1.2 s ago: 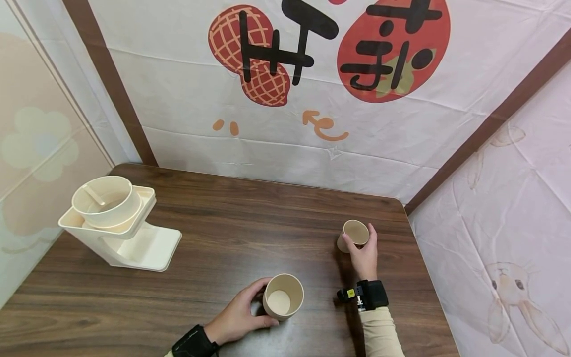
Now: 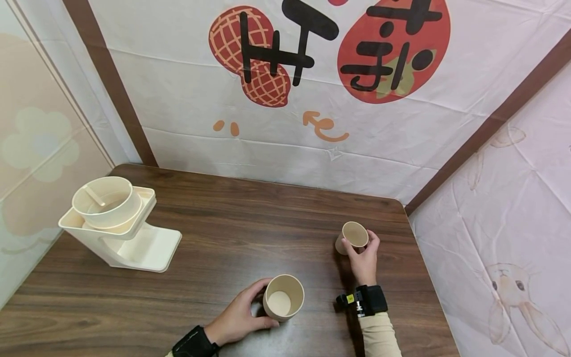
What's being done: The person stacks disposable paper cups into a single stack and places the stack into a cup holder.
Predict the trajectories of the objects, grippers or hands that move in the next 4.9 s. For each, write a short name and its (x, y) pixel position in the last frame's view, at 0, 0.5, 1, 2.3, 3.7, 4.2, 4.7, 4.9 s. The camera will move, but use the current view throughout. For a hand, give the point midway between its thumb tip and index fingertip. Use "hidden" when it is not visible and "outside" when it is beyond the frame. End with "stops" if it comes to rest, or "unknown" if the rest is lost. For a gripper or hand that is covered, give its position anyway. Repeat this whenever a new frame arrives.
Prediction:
beige paper cup: (352, 237) (351, 240) (350, 241) (345, 239) (330, 255) (312, 270) (298, 281) (298, 283)
right hand: (343, 235) (343, 235) (342, 234) (337, 233) (322, 250) (303, 264) (289, 275) (288, 277)

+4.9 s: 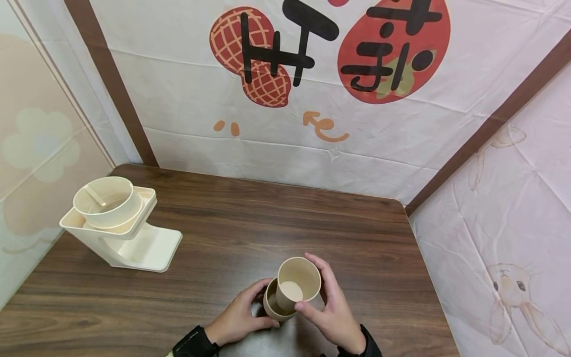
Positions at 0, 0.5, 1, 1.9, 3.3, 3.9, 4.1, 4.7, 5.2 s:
beige paper cup: (298, 283) (296, 285) (292, 288) (289, 292) stops
right hand: (288, 277) (286, 281) (282, 286) (280, 289) (277, 290) (277, 291) (277, 291) (279, 292) (284, 296)

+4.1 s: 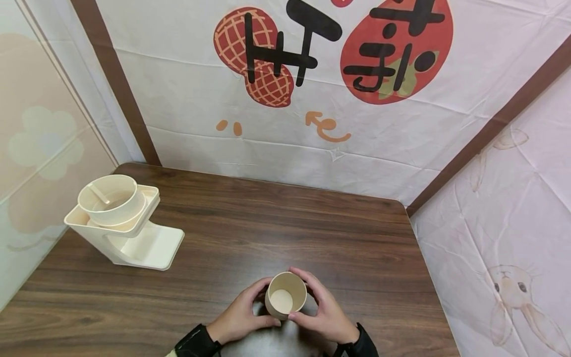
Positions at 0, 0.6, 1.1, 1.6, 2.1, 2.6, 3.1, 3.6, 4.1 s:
beige paper cup: (286, 294) (287, 294) (287, 294) (287, 294) (287, 293) (286, 293) (282, 287) (270, 276) (252, 261)
stack of beige paper cups: (283, 303) (284, 303) (285, 302) (285, 302) (286, 301) (285, 301) (281, 295) (269, 286) (252, 272)
left hand: (270, 298) (269, 298) (263, 297) (264, 297) (264, 297) (263, 297) (259, 292) (248, 284) (231, 272)
right hand: (279, 290) (280, 291) (286, 296) (281, 298) (278, 298) (277, 298) (274, 292) (264, 283) (248, 270)

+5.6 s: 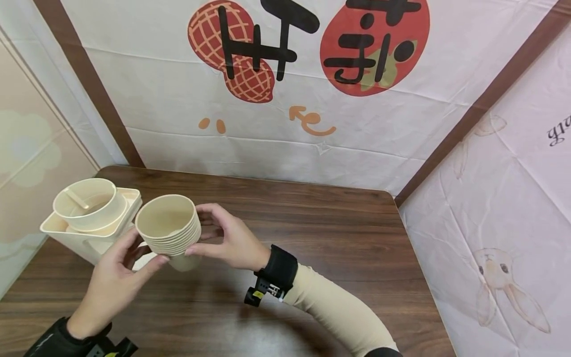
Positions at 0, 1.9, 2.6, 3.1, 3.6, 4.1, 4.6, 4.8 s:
beige paper cup: (167, 218) (44, 137) (50, 156) (49, 163) (49, 164) (56, 168) (59, 176) (64, 179)
stack of beige paper cups: (172, 233) (58, 161) (61, 175) (61, 180) (61, 180) (67, 182) (70, 187) (73, 189)
left hand: (153, 238) (38, 161) (47, 180) (50, 186) (50, 184) (54, 189) (60, 196) (63, 200)
right hand: (178, 232) (71, 159) (76, 173) (76, 179) (76, 179) (80, 182) (79, 194) (84, 193)

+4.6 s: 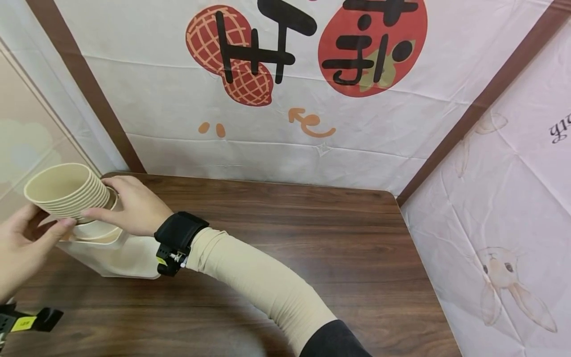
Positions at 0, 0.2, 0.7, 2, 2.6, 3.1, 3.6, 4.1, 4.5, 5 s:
beige paper cup: (60, 183) (64, 186) (66, 187) (70, 190) (74, 193) (76, 196) (81, 200) (86, 205) stops
stack of beige paper cups: (70, 194) (74, 196) (75, 197) (78, 200) (80, 202) (80, 204) (84, 206) (88, 209) stops
left hand: (61, 203) (64, 207) (60, 204) (36, 192) (43, 193) (45, 196) (52, 200) (58, 202) stops
right hand: (80, 201) (85, 200) (84, 197) (78, 182) (80, 186) (79, 189) (82, 193) (86, 201) stops

